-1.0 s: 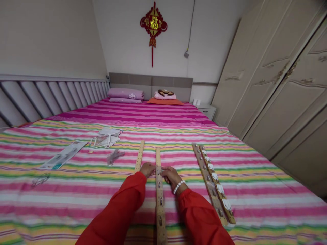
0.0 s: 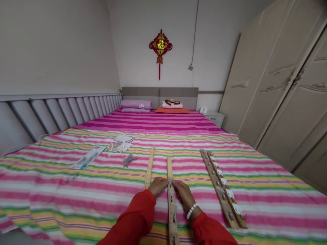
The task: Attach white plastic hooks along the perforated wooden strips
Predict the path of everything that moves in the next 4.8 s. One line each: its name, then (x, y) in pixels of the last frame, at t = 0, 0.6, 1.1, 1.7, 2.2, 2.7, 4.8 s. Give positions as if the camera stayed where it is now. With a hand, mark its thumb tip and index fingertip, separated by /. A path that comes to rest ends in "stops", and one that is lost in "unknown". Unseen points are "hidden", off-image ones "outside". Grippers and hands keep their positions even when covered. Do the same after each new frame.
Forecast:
clear adhesive hook: hidden (123, 163) (127, 168) (173, 176) (173, 174) (171, 171) (170, 173)
left hand: (172, 179)/(167, 185) (125, 162)/(123, 162) (126, 166)/(125, 167) (169, 176)/(167, 175) (173, 169)/(170, 169) (171, 164)/(169, 166) (170, 171)/(167, 170)
right hand: (172, 180)/(172, 184) (174, 179)/(174, 185) (176, 179)/(175, 184) (179, 181)/(177, 179) (179, 176)/(178, 177) (174, 170)/(175, 174) unknown

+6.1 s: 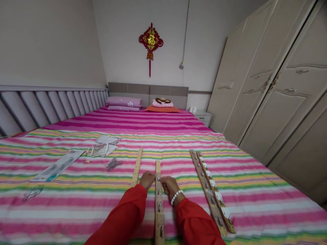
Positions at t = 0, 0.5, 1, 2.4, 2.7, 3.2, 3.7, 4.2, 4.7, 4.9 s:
clear adhesive hook: hidden hidden hidden (141, 168) (157, 174) (158, 181) (158, 178) (159, 165) (160, 162) (160, 161)
right hand: (159, 180)/(164, 182) (161, 175)/(164, 182) (161, 172)/(164, 181) (163, 170)/(165, 176) (161, 169)/(160, 180) (161, 181)/(161, 180) (163, 179)/(163, 176) (161, 167)/(162, 165) (163, 163)/(162, 161) (165, 161)/(162, 159)

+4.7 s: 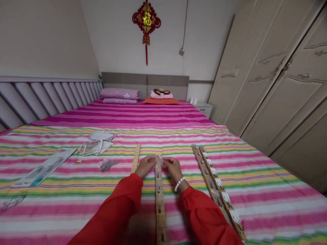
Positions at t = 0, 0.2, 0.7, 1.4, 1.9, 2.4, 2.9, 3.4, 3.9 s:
left hand: (159, 160)/(158, 159) (156, 153)/(157, 156) (159, 158)/(157, 158) (157, 163)/(155, 164) (156, 164)/(154, 165) (157, 166)/(154, 166) (158, 165)/(154, 166) (160, 161)/(155, 163) (161, 161)/(155, 165)
right hand: (163, 162)/(162, 159) (164, 159)/(161, 157) (163, 156)/(164, 155) (159, 160)/(159, 159) (159, 161)/(158, 160) (160, 165)/(159, 159) (157, 167)/(159, 158) stops

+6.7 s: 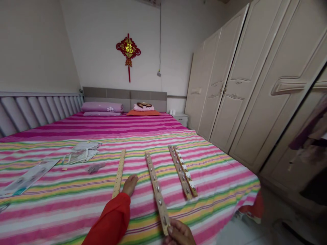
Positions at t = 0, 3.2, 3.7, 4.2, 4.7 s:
wooden strip with clear hooks: (157, 191) (174, 175) stops
plain perforated wooden strip: (119, 175) (119, 175) (121, 177) (128, 179) (135, 184)
left hand: (137, 176)/(138, 176) (131, 178)/(130, 175) (123, 184)/(117, 180) (129, 182)/(129, 181) (136, 181)/(135, 181)

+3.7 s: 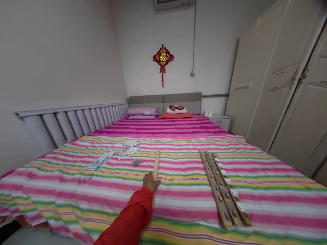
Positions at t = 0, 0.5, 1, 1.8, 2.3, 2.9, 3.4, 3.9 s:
plain perforated wooden strip: (155, 174) (163, 177) (168, 182) stops
bunch of clear hooks: (137, 163) (137, 163) (137, 163) (140, 162) (147, 168) (146, 172) stops
clear adhesive hook: hidden hidden hidden hidden hidden hidden (144, 178) (150, 183)
left hand: (159, 181)/(154, 176) (164, 181)/(164, 180) (171, 182)/(169, 181) (143, 168)/(140, 159) (148, 171)/(149, 167) (144, 180)/(141, 178) (146, 179)/(145, 180) (149, 185)/(147, 186)

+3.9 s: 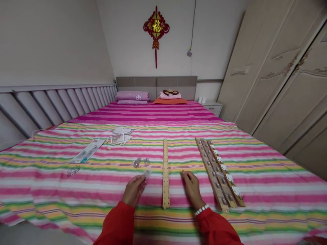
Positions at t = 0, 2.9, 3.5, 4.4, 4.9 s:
clear adhesive hook: (147, 174) (166, 192) (166, 192) (168, 194) (169, 193)
left hand: (146, 176)/(143, 177) (166, 193)/(163, 201) (167, 194)/(164, 200) (168, 192)/(168, 198) (171, 182)/(168, 191)
right hand: (183, 170)/(184, 178) (163, 184)/(172, 187) (164, 181)/(173, 187) (171, 197)/(170, 198) (170, 198)/(171, 197)

